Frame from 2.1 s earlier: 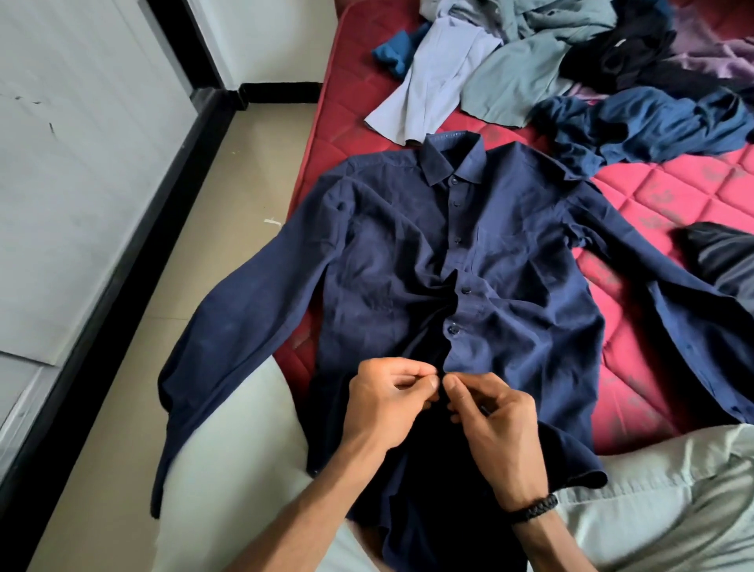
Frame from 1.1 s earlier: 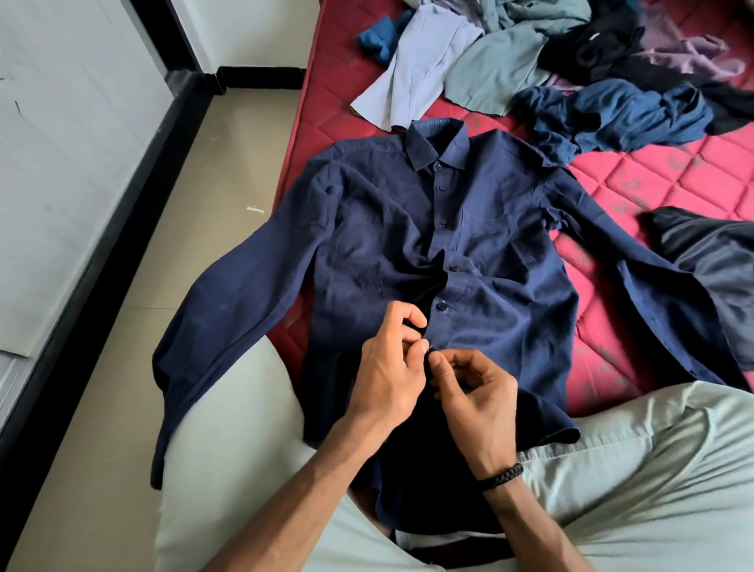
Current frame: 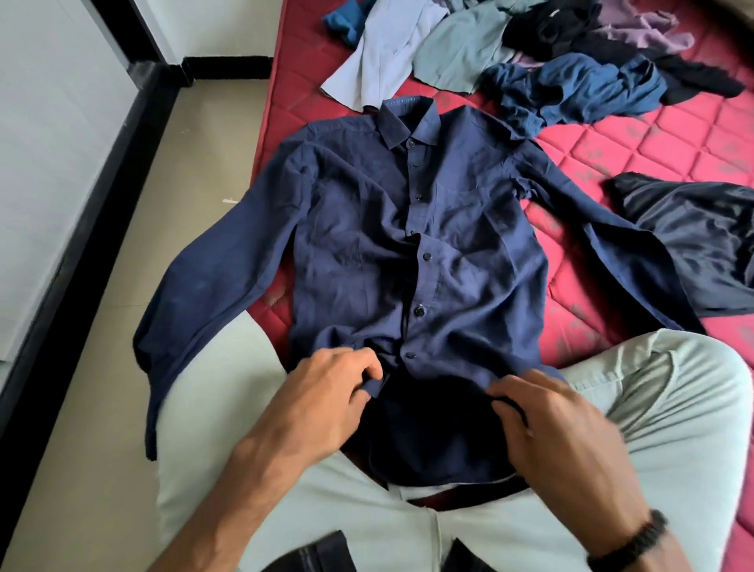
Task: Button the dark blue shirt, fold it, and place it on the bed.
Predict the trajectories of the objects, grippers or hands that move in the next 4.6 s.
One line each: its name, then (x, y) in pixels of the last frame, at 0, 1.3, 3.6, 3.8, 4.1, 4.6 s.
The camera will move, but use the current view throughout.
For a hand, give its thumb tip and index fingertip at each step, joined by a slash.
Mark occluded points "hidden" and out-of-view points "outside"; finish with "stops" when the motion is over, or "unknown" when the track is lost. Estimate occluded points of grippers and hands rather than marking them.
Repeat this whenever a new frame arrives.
dark blue button-up shirt: (418, 265) (413, 248) outside outside (536, 137) (414, 190)
left hand: (369, 385)/(378, 373) (340, 127)/(331, 126) outside outside (391, 43)/(395, 32) (278, 108)/(285, 100)
right hand: (498, 410)/(492, 402) (482, 125)/(480, 121) unknown

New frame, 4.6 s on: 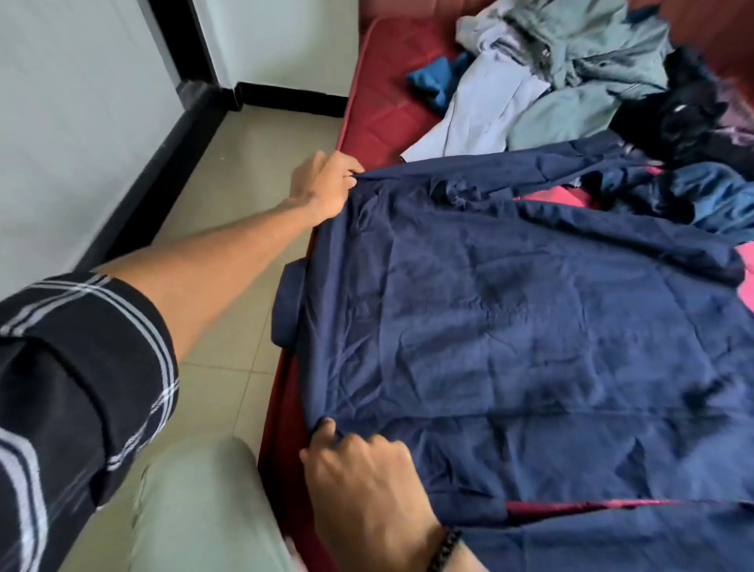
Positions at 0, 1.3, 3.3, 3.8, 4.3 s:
dark blue button-up shirt: (530, 330) (579, 390) hidden (505, 278) (496, 284)
left hand: (350, 177)/(360, 168) (300, 495)/(365, 465) unknown
right hand: (326, 511)/(354, 470) (746, 500)/(735, 447) unknown

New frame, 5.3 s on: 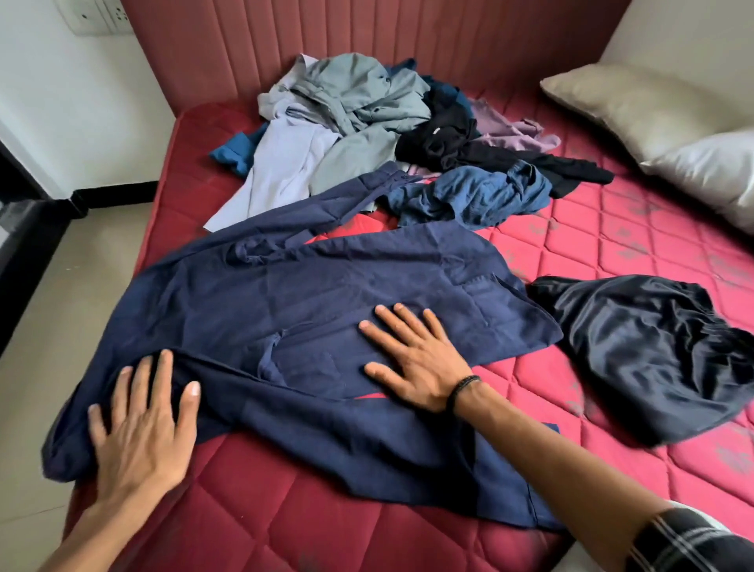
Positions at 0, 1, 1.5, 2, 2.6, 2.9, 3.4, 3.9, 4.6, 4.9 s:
dark blue button-up shirt: (312, 324) (317, 322) (323, 328) (312, 321) (332, 317) (330, 322) (349, 400) (357, 395) (340, 440) (343, 445)
left hand: (188, 391)/(166, 365) (148, 391)/(148, 386) (126, 360)/(130, 355) (302, 389)/(312, 378) (178, 432)/(219, 361) (145, 444)/(193, 376) (193, 562)/(207, 467) (189, 317)/(165, 316) (81, 428)/(72, 422) (68, 522)/(70, 503)

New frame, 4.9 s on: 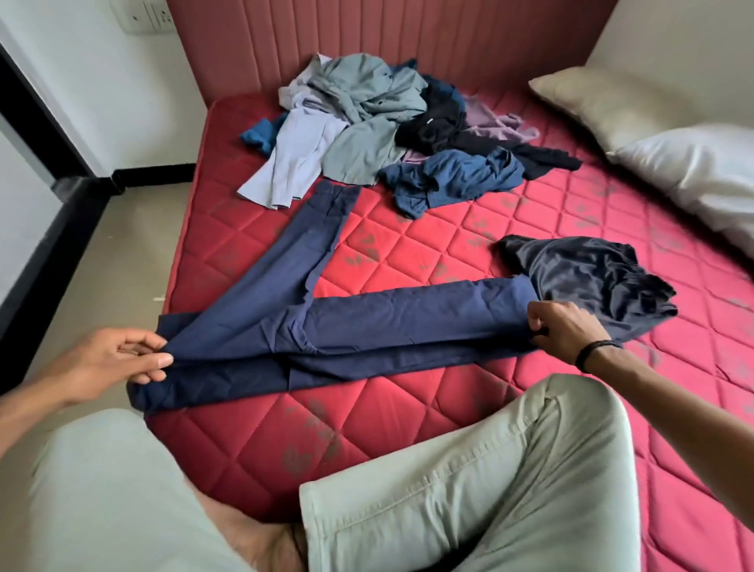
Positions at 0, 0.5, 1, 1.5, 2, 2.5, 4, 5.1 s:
dark blue button-up shirt: (342, 336) (347, 334) (344, 337) (348, 340) (328, 339) (352, 329) (364, 336) (345, 338)
left hand: (157, 367)/(158, 355) (213, 307)/(215, 298) (231, 327)/(209, 308) (228, 321)/(219, 315) (219, 324)/(219, 305) (231, 358)/(235, 339) (333, 335)/(315, 302) (311, 302)/(302, 286)
right hand: (540, 345)/(541, 330) (426, 307)/(427, 297) (453, 307)/(467, 278) (404, 243)/(429, 249) (335, 182)/(329, 172) (496, 237)/(489, 245) (429, 337)/(444, 291) (501, 319)/(538, 324)

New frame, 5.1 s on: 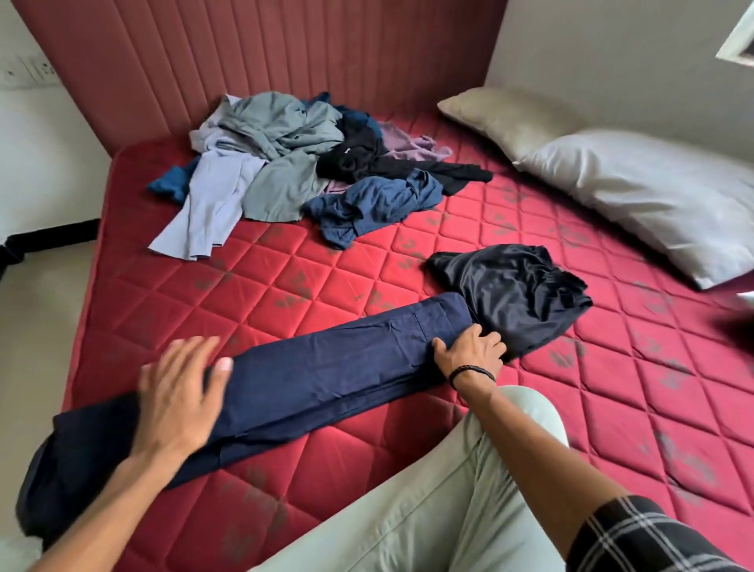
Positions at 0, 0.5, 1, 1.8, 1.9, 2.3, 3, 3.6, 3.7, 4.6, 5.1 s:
dark blue button-up shirt: (283, 389) (278, 387) (242, 386) (247, 401) (252, 408) (235, 410) (245, 411) (221, 414) (211, 417) (89, 441) (111, 437)
left hand: (234, 362)/(225, 344) (427, 346)/(430, 345) (362, 296)/(377, 322) (251, 354)/(238, 370) (257, 349)/(244, 380) (253, 348)/(232, 383) (249, 352)/(239, 342) (310, 378)/(281, 347) (293, 381)/(265, 353) (48, 430)/(64, 417) (115, 437)/(92, 398)
right hand: (438, 339)/(473, 337) (446, 330)/(463, 346) (365, 371)/(355, 344) (297, 393)/(295, 351) (290, 380)/(298, 356) (308, 370)/(288, 375) (273, 389)/(271, 354) (294, 415)/(299, 341) (295, 418)/(313, 338) (89, 389)/(100, 373) (128, 450)/(127, 396)

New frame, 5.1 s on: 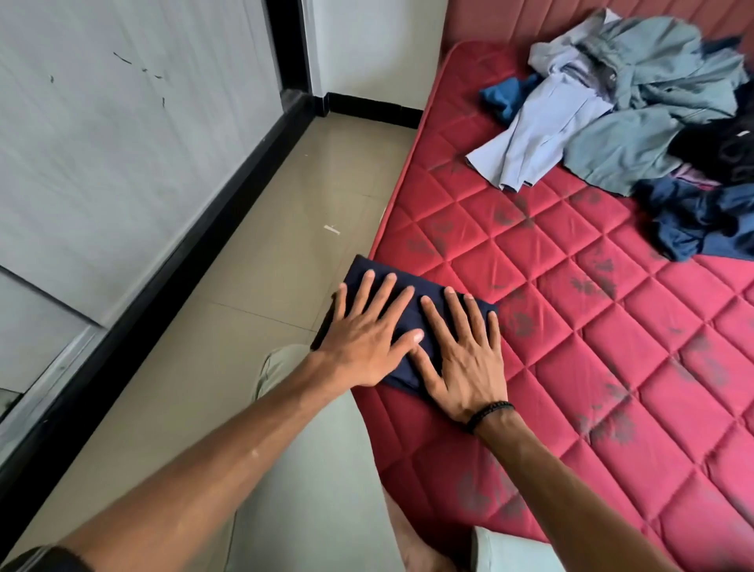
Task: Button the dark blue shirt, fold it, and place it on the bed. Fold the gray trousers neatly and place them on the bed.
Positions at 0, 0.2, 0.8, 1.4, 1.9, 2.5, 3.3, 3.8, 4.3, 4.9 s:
dark blue button-up shirt: (410, 324) (426, 338) (466, 413) outside outside outside hidden hidden hidden hidden
gray trousers: (654, 97) (654, 97) (654, 97) (654, 97) (654, 97) (654, 97) (654, 97) (639, 116) (609, 236) (531, 392)
left hand: (420, 329)/(407, 281) (419, 332)/(402, 288) (428, 306)/(477, 347) outside outside outside (595, 238)/(579, 208) (567, 195)/(550, 186) (551, 344)/(545, 339) (455, 338)/(504, 279)
right hand: (417, 344)/(434, 297) (467, 326)/(494, 313) (524, 467)/(510, 434) outside outside outside (628, 248)/(621, 231) (606, 209)/(595, 199) (594, 364)/(602, 348) (584, 512)/(547, 501)

